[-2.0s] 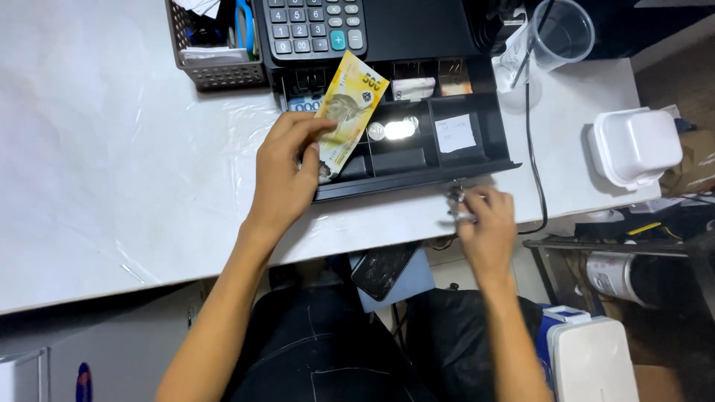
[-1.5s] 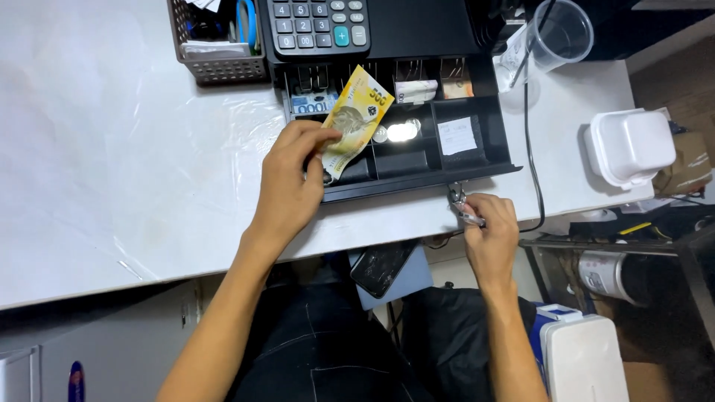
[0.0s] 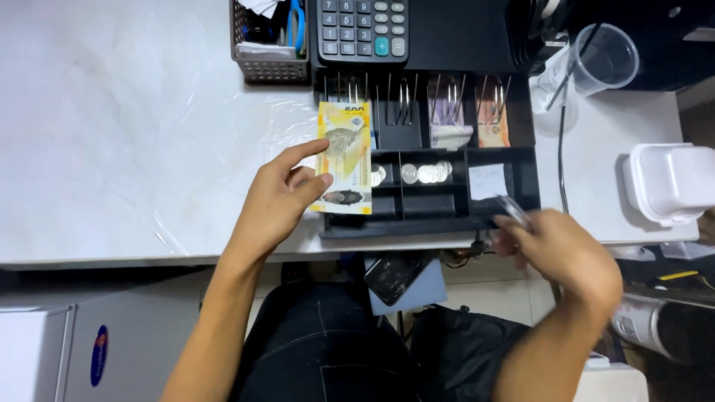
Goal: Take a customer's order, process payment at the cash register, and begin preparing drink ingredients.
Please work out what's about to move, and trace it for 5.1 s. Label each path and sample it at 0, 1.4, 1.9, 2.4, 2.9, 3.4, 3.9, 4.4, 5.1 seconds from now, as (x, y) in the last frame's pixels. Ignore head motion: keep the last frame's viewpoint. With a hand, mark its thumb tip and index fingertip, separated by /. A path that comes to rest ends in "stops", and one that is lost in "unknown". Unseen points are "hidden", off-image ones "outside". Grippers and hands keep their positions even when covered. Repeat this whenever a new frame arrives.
yellow 500-peso banknote: (344, 157) (414, 134) (400, 125) (390, 121) stops
clear pen with black tip: (514, 211) (490, 49) (448, 79) (435, 30) (409, 48) (402, 35) (391, 79) (363, 73) (384, 100)
left hand: (330, 183)/(329, 147) (396, 144)/(394, 112) (391, 150)/(396, 132) (355, 154)/(371, 139) (365, 179)/(373, 163) stops
right hand: (503, 221)/(499, 237) (454, 41)/(439, 63) (440, 64)/(430, 74) (431, 36)/(410, 31) (432, 50)/(409, 8) (428, 39)/outside (420, 77)/(381, 25) (399, 65)/(353, 18) (415, 96)/(380, 40)

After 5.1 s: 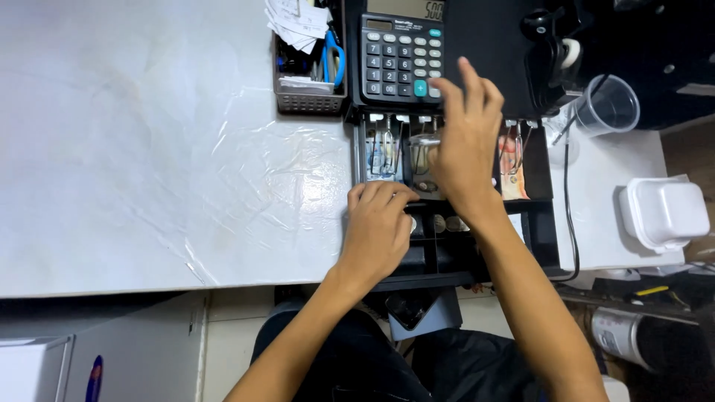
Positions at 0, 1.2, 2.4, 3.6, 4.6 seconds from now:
clear pen with black tip: (425, 141) (535, 220) (577, 180) (574, 194) (611, 248)
bunch of purple 100-peso banknotes: (477, 172) (477, 172) (490, 150) (504, 156) (584, 208)
left hand: (404, 216)/(413, 201) (400, 213)/(414, 207) (469, 158)/(477, 148) (496, 152)/(504, 141) (547, 251)/(572, 246)
right hand: (453, 138)/(427, 88) (537, 177)/(523, 169) (557, 160)/(569, 168) (560, 168)/(566, 176) (592, 211)/(589, 218)

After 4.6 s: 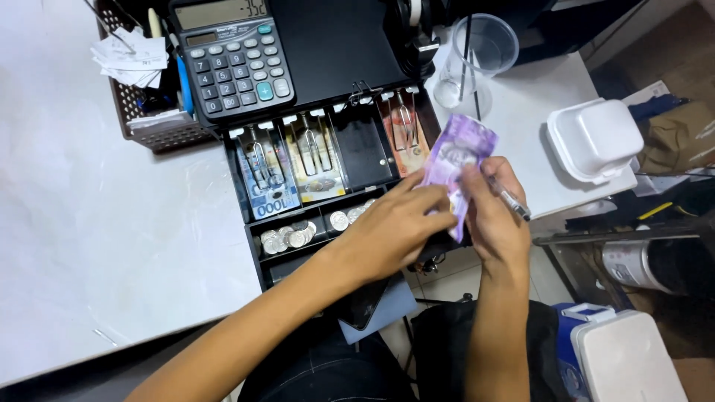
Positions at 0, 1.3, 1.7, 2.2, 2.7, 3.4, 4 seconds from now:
clear pen with black tip: (508, 199) (509, 228) (512, 237) (502, 232) (459, 218) (462, 222) (506, 276)
bunch of purple 100-peso banknotes: (458, 168) (456, 210) (474, 204) (460, 212) (376, 161) (370, 154) (365, 159)
left hand: (431, 224)/(450, 213) (431, 246)/(445, 218) (427, 193)/(437, 176) (436, 190)/(440, 155) (368, 153)/(354, 138) (364, 160)/(369, 147) (372, 101)/(356, 91)
right hand: (480, 166)/(480, 173) (468, 187)/(495, 195) (479, 201)/(499, 211) (475, 203)/(491, 210) (432, 198)/(445, 201) (437, 204)/(447, 204) (468, 261)/(506, 257)

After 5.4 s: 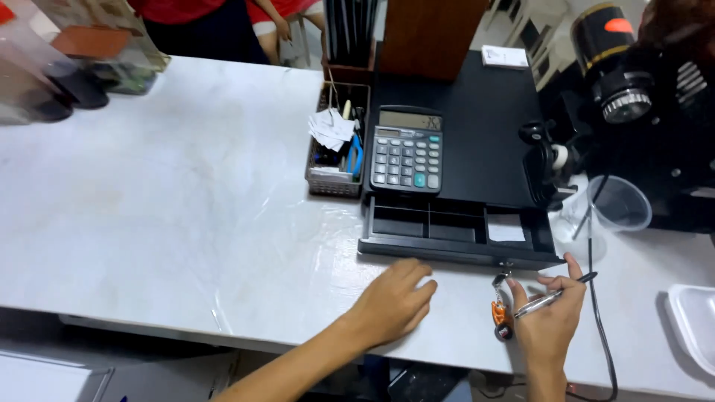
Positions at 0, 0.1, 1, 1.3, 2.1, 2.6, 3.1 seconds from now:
black cash drawer tray: (458, 223) (457, 224) (453, 213) (446, 210) stops
clear pen with black tip: (553, 296) (552, 279) (503, 288) (499, 316) (343, 129) hidden hidden
left hand: (425, 304)/(430, 288) (435, 292)/(439, 278) (443, 230)/(451, 216) (475, 282)/(463, 285) (353, 143)/(353, 158) (312, 305)/(315, 289) outside
right hand: (509, 281)/(550, 282) (506, 268)/(547, 268) (483, 269)/(507, 274) (492, 322)/(514, 317) (379, 311)/(401, 286) (437, 205)/(446, 180) (418, 140)/(426, 133)

